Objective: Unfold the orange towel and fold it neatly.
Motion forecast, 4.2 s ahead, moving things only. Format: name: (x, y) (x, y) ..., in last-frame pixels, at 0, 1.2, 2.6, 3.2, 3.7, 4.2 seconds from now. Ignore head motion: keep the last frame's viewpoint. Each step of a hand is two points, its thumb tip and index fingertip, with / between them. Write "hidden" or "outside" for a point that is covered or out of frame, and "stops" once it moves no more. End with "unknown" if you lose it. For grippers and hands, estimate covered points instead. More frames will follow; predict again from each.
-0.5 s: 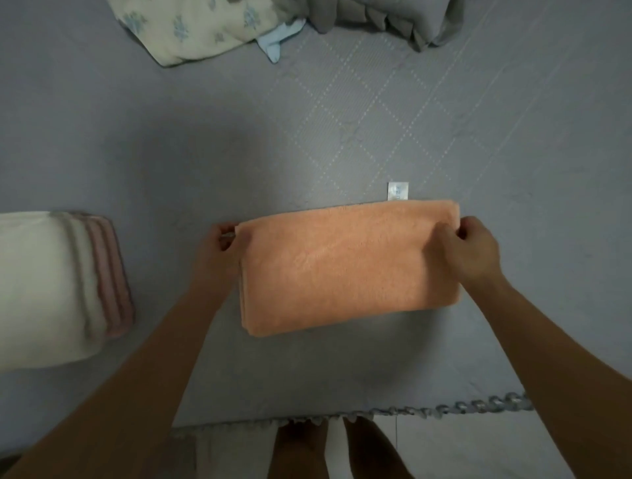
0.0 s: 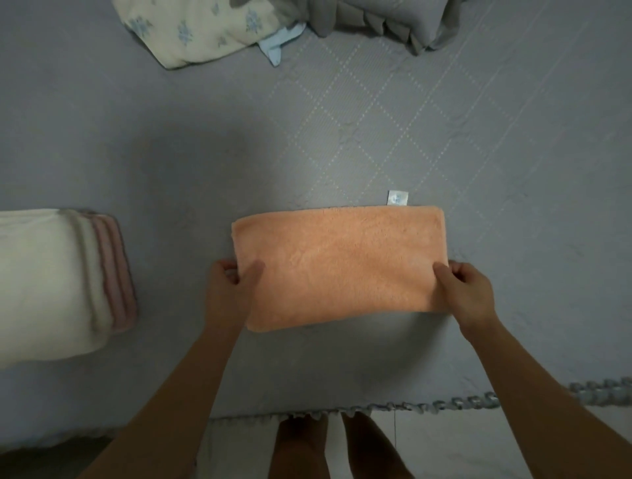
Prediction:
orange towel: (342, 265) (350, 276) (368, 292) stops
left hand: (259, 265)/(244, 270) (309, 238)/(300, 220) (312, 286)/(323, 287) (320, 279)/(309, 268) (332, 252)/(323, 251) (329, 251)/(309, 243)
right hand: (437, 264)/(439, 277) (427, 300)/(441, 299) (413, 257)/(406, 270) (402, 282)/(409, 268) (399, 243)/(398, 241) (411, 248)/(410, 246)

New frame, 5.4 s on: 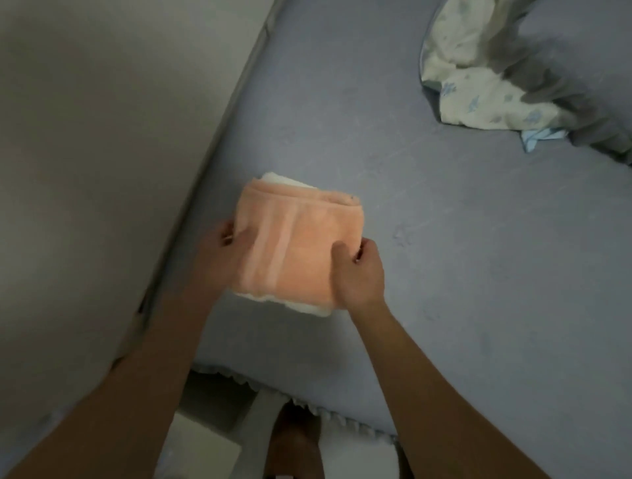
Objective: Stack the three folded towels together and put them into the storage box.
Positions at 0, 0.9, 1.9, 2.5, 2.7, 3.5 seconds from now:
orange towel: (298, 245) (362, 370) hidden hidden hidden outside
white folded towel: (294, 252) (346, 377) hidden hidden hidden outside
left hand: (255, 227)/(250, 226) (314, 348)/(320, 333) unknown
right hand: (338, 241)/(344, 242) (428, 399)/(396, 376) unknown

